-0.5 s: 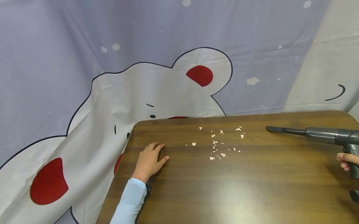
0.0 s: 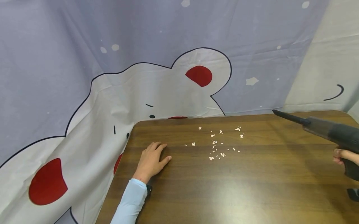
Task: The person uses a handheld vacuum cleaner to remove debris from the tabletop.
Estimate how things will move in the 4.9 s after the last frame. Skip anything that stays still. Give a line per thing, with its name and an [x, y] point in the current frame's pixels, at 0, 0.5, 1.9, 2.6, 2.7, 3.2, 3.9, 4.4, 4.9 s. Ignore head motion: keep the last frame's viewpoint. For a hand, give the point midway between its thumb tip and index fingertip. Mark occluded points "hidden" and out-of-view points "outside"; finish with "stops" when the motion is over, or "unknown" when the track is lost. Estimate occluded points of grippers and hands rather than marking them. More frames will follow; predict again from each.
black handheld vacuum cleaner: hidden hidden [244, 194] [242, 194] [242, 193] [243, 190] [238, 182] [231, 176] [226, 173]
left hand: [167, 150] [173, 149] [241, 186] [241, 193] [241, 192] [240, 189] [236, 182] [230, 175] [225, 171]

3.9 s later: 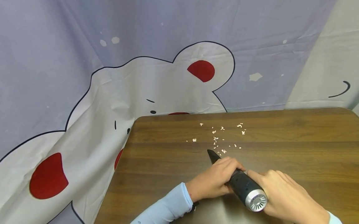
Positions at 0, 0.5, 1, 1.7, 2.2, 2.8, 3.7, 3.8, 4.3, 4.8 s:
black handheld vacuum cleaner: [239, 180] [232, 173] [227, 170] [225, 169] [224, 169] [222, 168] [219, 168] [218, 168] [216, 168] [214, 169]
left hand: [237, 179] [231, 172] [226, 168] [223, 168] [222, 168] [220, 167] [217, 166] [216, 166] [214, 166] [212, 165]
right hand: [250, 189] [239, 180] [235, 176] [228, 182] [228, 188] [226, 186] [222, 184] [221, 184] [218, 182] [215, 183]

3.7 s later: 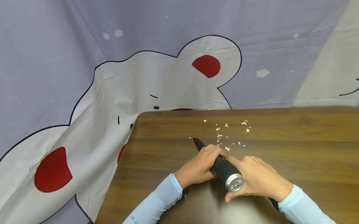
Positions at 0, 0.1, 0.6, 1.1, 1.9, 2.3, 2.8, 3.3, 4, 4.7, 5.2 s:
black handheld vacuum cleaner: [222, 166] [221, 166] [219, 166] [217, 167] [219, 167] [220, 165] [223, 159] [224, 157] [224, 155] [227, 163] [233, 167]
left hand: [220, 164] [219, 164] [217, 164] [215, 163] [218, 161] [220, 160] [224, 156] [225, 153] [224, 152] [228, 159] [233, 163]
right hand: [225, 182] [224, 182] [221, 181] [218, 181] [221, 180] [221, 178] [222, 168] [223, 164] [222, 161] [224, 169] [230, 177]

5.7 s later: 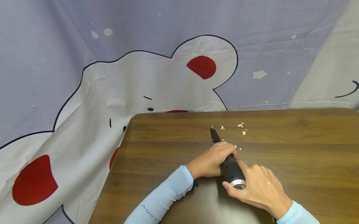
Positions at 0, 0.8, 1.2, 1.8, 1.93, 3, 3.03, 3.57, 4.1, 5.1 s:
black handheld vacuum cleaner: [231, 167] [234, 167] [238, 168] [244, 171] [245, 172] [254, 174] [254, 174] [256, 169] [254, 165] [255, 162]
left hand: [231, 163] [234, 163] [239, 164] [245, 167] [247, 168] [256, 171] [256, 171] [258, 168] [256, 164] [256, 160]
right hand: [228, 176] [231, 176] [236, 177] [241, 179] [241, 180] [249, 181] [249, 181] [251, 179] [250, 175] [251, 171]

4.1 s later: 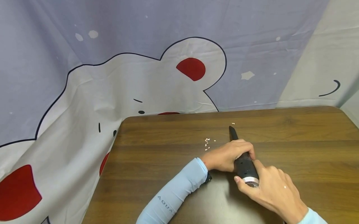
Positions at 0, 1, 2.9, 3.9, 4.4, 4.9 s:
black handheld vacuum cleaner: [245, 165] [246, 162] [240, 203] [237, 199] [240, 205] [234, 204]
left hand: [246, 163] [247, 160] [239, 198] [235, 194] [240, 202] [233, 198]
right hand: [241, 175] [242, 171] [244, 217] [236, 210] unknown

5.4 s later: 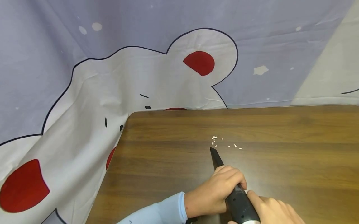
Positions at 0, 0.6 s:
black handheld vacuum cleaner: [237, 198] [236, 188]
left hand: [237, 191] [236, 182]
right hand: [237, 210] [233, 200]

